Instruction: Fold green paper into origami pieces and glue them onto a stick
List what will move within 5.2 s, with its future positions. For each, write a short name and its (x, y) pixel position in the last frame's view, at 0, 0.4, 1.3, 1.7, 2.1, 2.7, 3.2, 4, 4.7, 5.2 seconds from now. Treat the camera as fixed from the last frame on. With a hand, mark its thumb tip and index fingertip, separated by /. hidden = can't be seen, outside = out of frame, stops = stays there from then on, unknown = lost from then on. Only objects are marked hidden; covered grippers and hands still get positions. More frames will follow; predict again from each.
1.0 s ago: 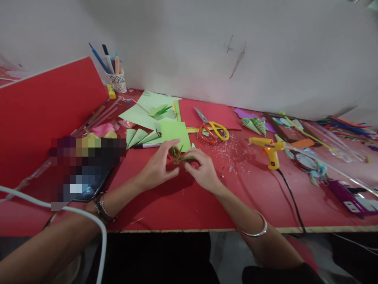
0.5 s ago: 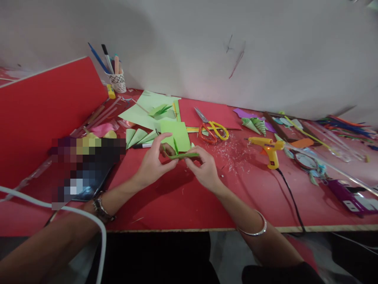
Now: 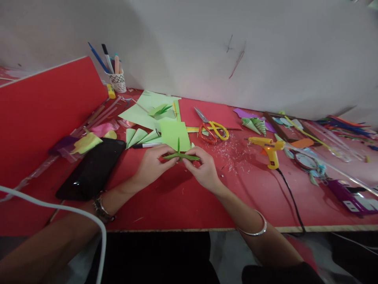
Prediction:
green folded origami paper: (180, 155) (181, 156) (178, 156) (176, 156) (172, 155) (174, 162) (187, 149) (176, 163) (176, 161) (178, 156)
left hand: (178, 157)/(176, 160) (178, 159)/(178, 161) (179, 159)/(174, 164) (178, 160)/(172, 168) (177, 159)/(179, 159) (171, 160)/(178, 162) (184, 171)/(187, 158) (179, 157)/(177, 164) (173, 149)/(172, 162) (176, 159)/(176, 171)
right hand: (185, 160)/(185, 159) (184, 161)/(183, 159) (184, 160)/(182, 159) (184, 162)/(183, 164) (181, 167)/(173, 154) (183, 163)/(172, 152) (191, 152)/(189, 161) (184, 156)/(181, 160) (186, 161)/(179, 158) (183, 159)/(187, 162)

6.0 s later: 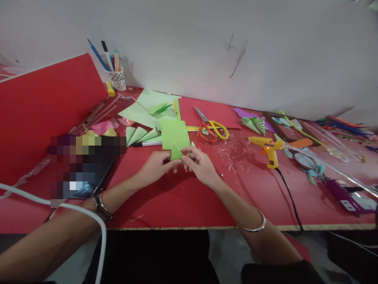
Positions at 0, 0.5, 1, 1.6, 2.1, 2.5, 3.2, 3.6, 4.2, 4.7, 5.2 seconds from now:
green folded origami paper: (176, 153) (176, 160) (177, 162) (182, 163) (184, 168) (183, 164) (171, 174) (172, 172) (181, 157) (183, 150) (189, 165)
left hand: (181, 161)/(176, 170) (180, 157)/(179, 155) (178, 154)/(177, 159) (182, 161)/(177, 169) (184, 164)/(179, 174) (182, 161)/(178, 171) (177, 157)/(165, 171) (178, 155)/(172, 175) (181, 157)/(173, 176) (177, 154)/(174, 169) (181, 167)/(170, 180)
right hand: (182, 158)/(181, 155) (181, 160)/(179, 164) (181, 159)/(182, 167) (183, 157)/(191, 168) (185, 155)/(194, 166) (183, 157)/(187, 170) (175, 170)/(185, 183) (178, 165)/(183, 178) (185, 154)/(186, 166) (190, 150)/(190, 162) (188, 158)/(184, 150)

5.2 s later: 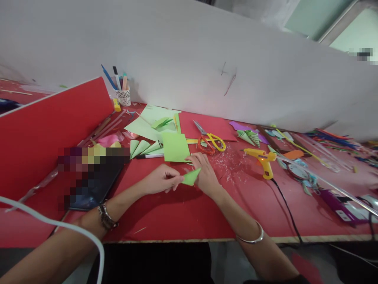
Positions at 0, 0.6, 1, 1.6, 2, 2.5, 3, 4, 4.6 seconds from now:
green folded origami paper: (191, 177) (174, 149) (171, 146) (175, 160) (183, 160) stops
green square paper sheet: (176, 147) (172, 140) (184, 140) (200, 179) (190, 184) (187, 192) (181, 193) stops
left hand: (184, 178)/(172, 191) (170, 156)/(170, 168) (166, 153)/(163, 163) (173, 167)/(172, 161) (176, 184)/(182, 169) (176, 188)/(183, 173) (175, 194)/(181, 174) (177, 209)/(181, 172) (174, 215)/(182, 182)
right hand: (189, 169)/(185, 162) (178, 164)/(180, 156) (193, 143)/(192, 145) (213, 197)/(210, 194) (197, 210)/(190, 201) (204, 197)/(197, 200) (185, 188)/(188, 191) (182, 181)/(187, 184) (183, 180)/(187, 184)

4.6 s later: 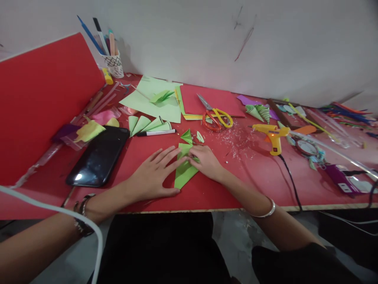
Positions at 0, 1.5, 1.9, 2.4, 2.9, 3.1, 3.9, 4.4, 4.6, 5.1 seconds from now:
green square paper sheet: (185, 168) (191, 162) (190, 162) (191, 162) (190, 161) (186, 162) (183, 175) (183, 179) (181, 179) (181, 175)
left hand: (180, 190)/(186, 158) (175, 194)/(188, 169) (176, 193)/(189, 169) (172, 193)/(192, 171) (178, 179)/(188, 164) (180, 180)/(185, 162) (169, 158)/(174, 159) (168, 179)/(182, 180) (165, 175)/(180, 176) (165, 171)/(181, 173)
right hand: (187, 157)/(191, 161) (194, 192)/(183, 188) (212, 174)/(202, 171) (215, 170)/(209, 159) (203, 170)/(204, 167) (200, 169)/(202, 172) (198, 176)/(192, 161) (207, 174)/(198, 160) (212, 154)/(209, 144) (213, 153)/(208, 147)

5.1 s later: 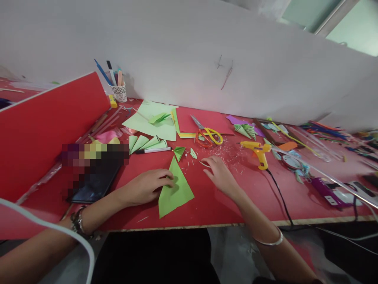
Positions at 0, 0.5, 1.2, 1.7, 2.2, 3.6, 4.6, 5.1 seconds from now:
green square paper sheet: (175, 190) (175, 189) (175, 190) (173, 190) (174, 187) (179, 185) (178, 182) (179, 179)
small pale green folded paper petal: (194, 153) (194, 153) (197, 146) (171, 113) (167, 112) hidden hidden hidden
left hand: (161, 187)/(175, 188) (163, 187)/(175, 188) (163, 188)/(175, 188) (163, 194)/(173, 189) (164, 202)/(173, 186) (168, 199)/(171, 196) (168, 194)/(167, 193) (169, 187)/(160, 187)
right hand: (206, 169)/(201, 163) (206, 161)/(201, 155) (199, 150)/(196, 151) (173, 120)/(171, 119) (167, 113)/(164, 114) (185, 197)/(179, 193) (183, 192)/(181, 192) (181, 187)/(185, 187)

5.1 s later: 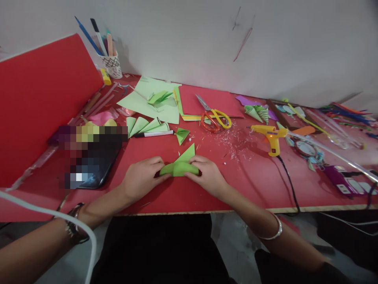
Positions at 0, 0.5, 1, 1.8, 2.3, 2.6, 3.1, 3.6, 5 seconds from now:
left hand: (171, 173)/(162, 173) (164, 173)/(181, 171) (155, 178)/(174, 175) (152, 197)/(168, 173) (149, 188)/(163, 175) (160, 184)/(164, 174) (168, 171)/(174, 158) (169, 170)/(178, 156) unknown
right hand: (184, 173)/(188, 173) (186, 170)/(187, 170) (190, 169)/(183, 160) (184, 188)/(180, 175) (202, 189)/(195, 178) (192, 181)/(190, 172) (188, 175)/(181, 164) (195, 158)/(188, 152) (205, 153)/(201, 152)

